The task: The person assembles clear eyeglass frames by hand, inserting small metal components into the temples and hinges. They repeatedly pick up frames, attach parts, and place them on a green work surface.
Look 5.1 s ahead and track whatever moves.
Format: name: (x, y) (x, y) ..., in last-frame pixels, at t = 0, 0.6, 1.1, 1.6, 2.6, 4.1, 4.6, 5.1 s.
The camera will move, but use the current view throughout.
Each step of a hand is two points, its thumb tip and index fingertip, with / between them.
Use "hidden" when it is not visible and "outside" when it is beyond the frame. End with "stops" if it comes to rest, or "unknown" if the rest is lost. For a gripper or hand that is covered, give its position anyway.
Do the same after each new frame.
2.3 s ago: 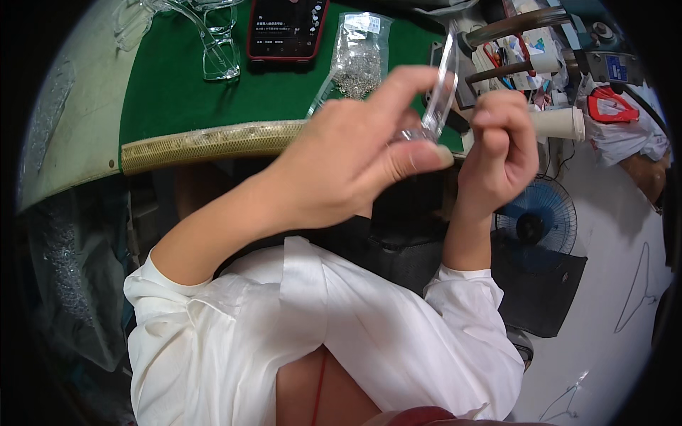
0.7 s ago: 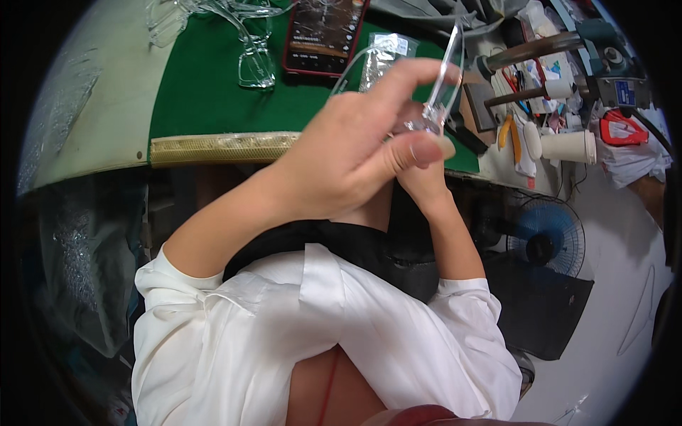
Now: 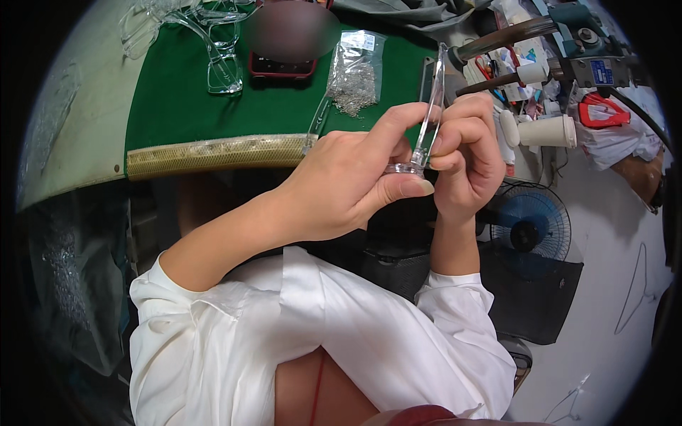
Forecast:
clear eyeglass frame: (413, 160) (425, 143) (498, 96) (516, 87) (465, 73) hidden hidden hidden
clear eyeglass frame: (222, 59) (222, 59) (222, 59) (222, 59) (222, 59) (204, 48) (177, 157) (220, 184)
left hand: (424, 188)/(422, 108) (428, 165)/(434, 89) (469, 112)/(458, 102) (505, 101)/(488, 94) (461, 110)/(462, 98) (204, 93)/(193, 94) (134, 147)/(165, 75) (250, 211)/(236, 110)
right hand: (426, 166)/(430, 143) (433, 151)/(431, 135) (524, 97)/(511, 89) (541, 85)/(533, 77) (557, 117)/(574, 114) (424, 144)/(428, 143) (360, 159)/(359, 124) (386, 129)/(381, 121)

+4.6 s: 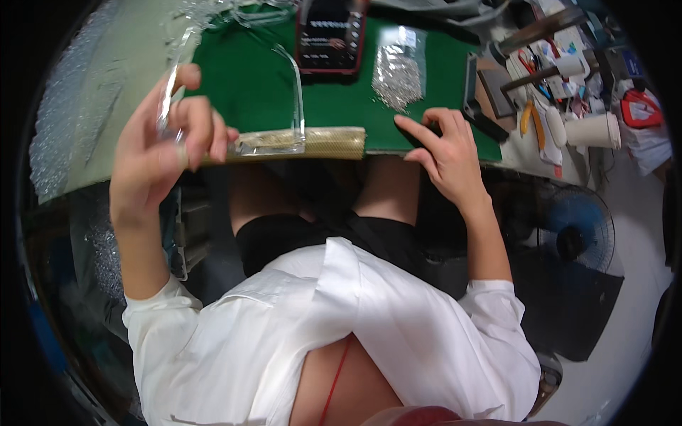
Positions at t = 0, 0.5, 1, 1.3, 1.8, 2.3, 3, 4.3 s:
clear eyeglass frame: (229, 144) (270, 169) (284, 161) (291, 164) (295, 166) (299, 167) (298, 169) (418, 163)
left hand: (188, 133)/(214, 71) (297, 194)/(285, 102) (317, 174)/(304, 82) (325, 186)/(312, 88) (329, 192)/(318, 94) (333, 195)/(321, 95) (333, 199)/(322, 94) (427, 189)/(436, 101)
right hand: (408, 153)/(407, 118) (434, 124)/(429, 116) (424, 114)/(421, 106) (422, 112)/(419, 106) (423, 112)/(422, 106) (423, 111)/(421, 107) (420, 111)/(423, 108) (465, 113)/(466, 117)

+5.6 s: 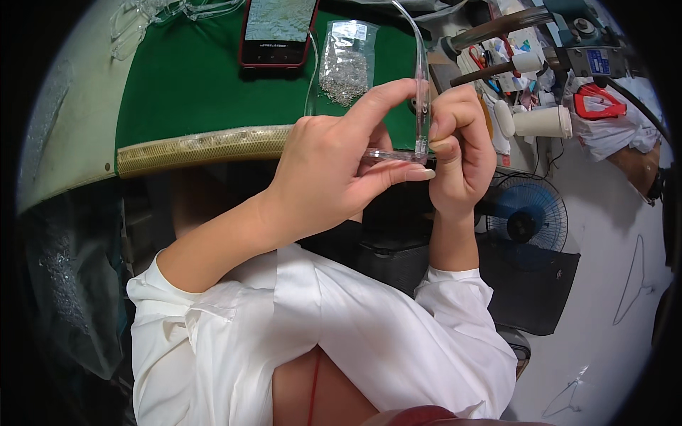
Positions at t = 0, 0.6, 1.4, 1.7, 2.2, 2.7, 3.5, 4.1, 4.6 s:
clear eyeglass frame: (389, 155) (392, 158) (392, 156) (393, 153) (424, 117) (504, 84) (516, 68) (260, 169) (77, 196)
press lever with red knob: (639, 104) (639, 104) (639, 104) (639, 104) (639, 104) (639, 104) (624, 168) hidden hidden
left hand: (408, 172)/(412, 87) (411, 177)/(414, 93) (407, 176)/(417, 93) (407, 179)/(417, 99) (425, 134)/(442, 66) (490, 92)/(497, 88) (506, 82)/(506, 78) (227, 209)/(272, 140) (38, 195)/(57, 131)
right hand: (437, 139)/(430, 130) (431, 148)/(429, 132) (432, 139)/(434, 129) (433, 144)/(435, 133) (458, 122)/(450, 89) (530, 82)/(521, 75) (623, 150)/(621, 150) (362, 78)/(351, 54) (366, 12)/outside

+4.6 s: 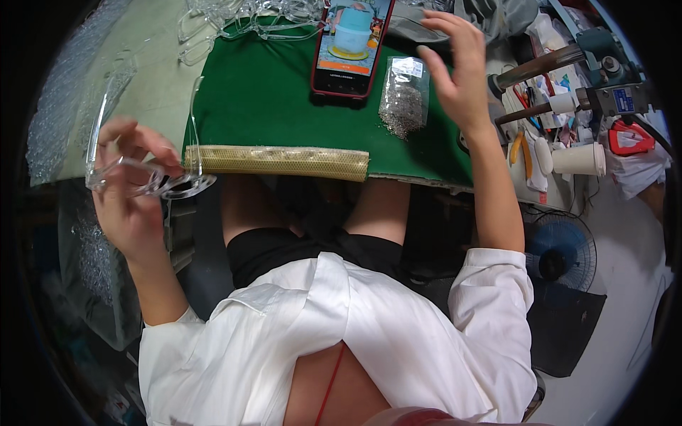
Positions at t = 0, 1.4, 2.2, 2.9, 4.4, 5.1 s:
clear eyeglass frame: (151, 179) (299, 175) (302, 178) (287, 155) (289, 154) (275, 124)
left hand: (109, 168)/(135, 116) (312, 193)/(289, 95) (317, 195)/(292, 99) (312, 163)/(291, 78) (322, 154)/(315, 87) (331, 158)/(357, 111)
right hand: (424, 52)/(425, 29) (426, 152)/(429, 144) (411, 145)/(419, 144) (417, 141)/(423, 142) (417, 147)/(425, 146) (410, 150)/(415, 150)

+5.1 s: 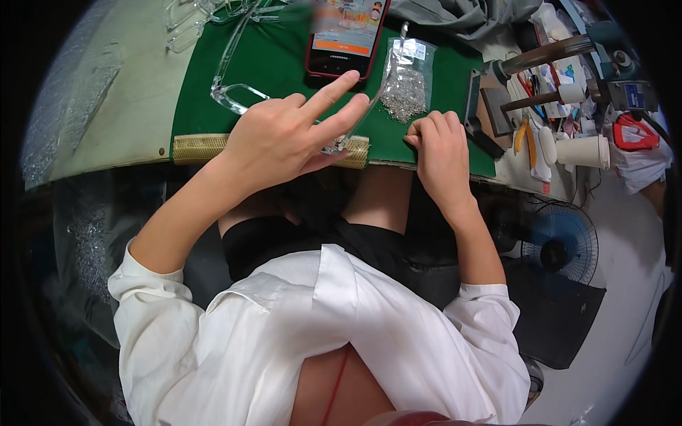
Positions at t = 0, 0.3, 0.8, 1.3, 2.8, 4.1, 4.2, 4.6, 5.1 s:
clear eyeglass frame: (266, 109) (272, 52) (426, 158) (450, 179) (453, 181) (550, 112) (550, 112) (558, 106) (553, 91)
left hand: (327, 144)/(355, 93) (334, 85)/(357, 36) (461, 189)/(452, 88) (472, 207)/(471, 110) (472, 198)/(471, 123) (539, 123)/(522, 113) (542, 123)/(524, 114) (550, 116)/(531, 107) (551, 114)/(535, 108)
right hand: (411, 135)/(417, 134) (411, 134)/(417, 135) (482, 129)/(474, 127) (471, 163)/(479, 151) (480, 179)/(485, 157) (578, 110)/(565, 103) (580, 109)/(567, 104) (614, 118)/(611, 113) unknown

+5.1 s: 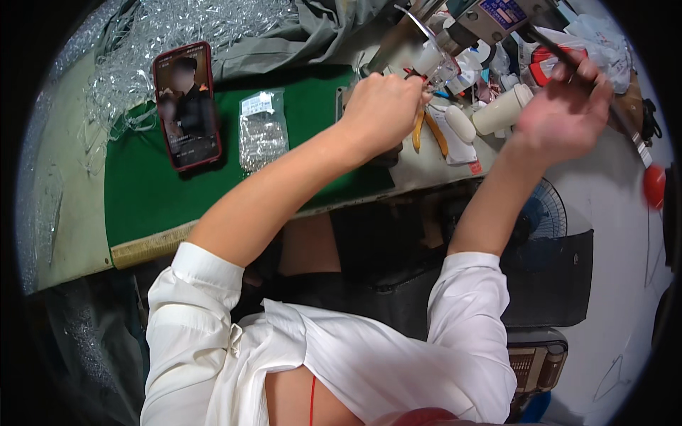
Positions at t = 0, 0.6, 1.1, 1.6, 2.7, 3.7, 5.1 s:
clear eyeglass frame: (421, 69) (89, 308) (60, 297) (52, 271) hidden hidden hidden
stack of clear eyeglass frames: (50, 213) (50, 213) (50, 213) (50, 213) (40, 232) (32, 240) (33, 249)
left hand: (427, 96)/(407, 98) (82, 309)/(95, 302) (55, 304)/(58, 289) (42, 276)/(46, 262) (41, 252)/(33, 220) (57, 209)/(34, 204) (198, 252)/(191, 241)
right hand: (605, 97)/(595, 73) (242, 161)/(222, 145) (248, 51)/(241, 29) (335, 151)/(335, 142) (346, 150)/(348, 148) (342, 151)/(346, 147) (315, 171)/(315, 163)

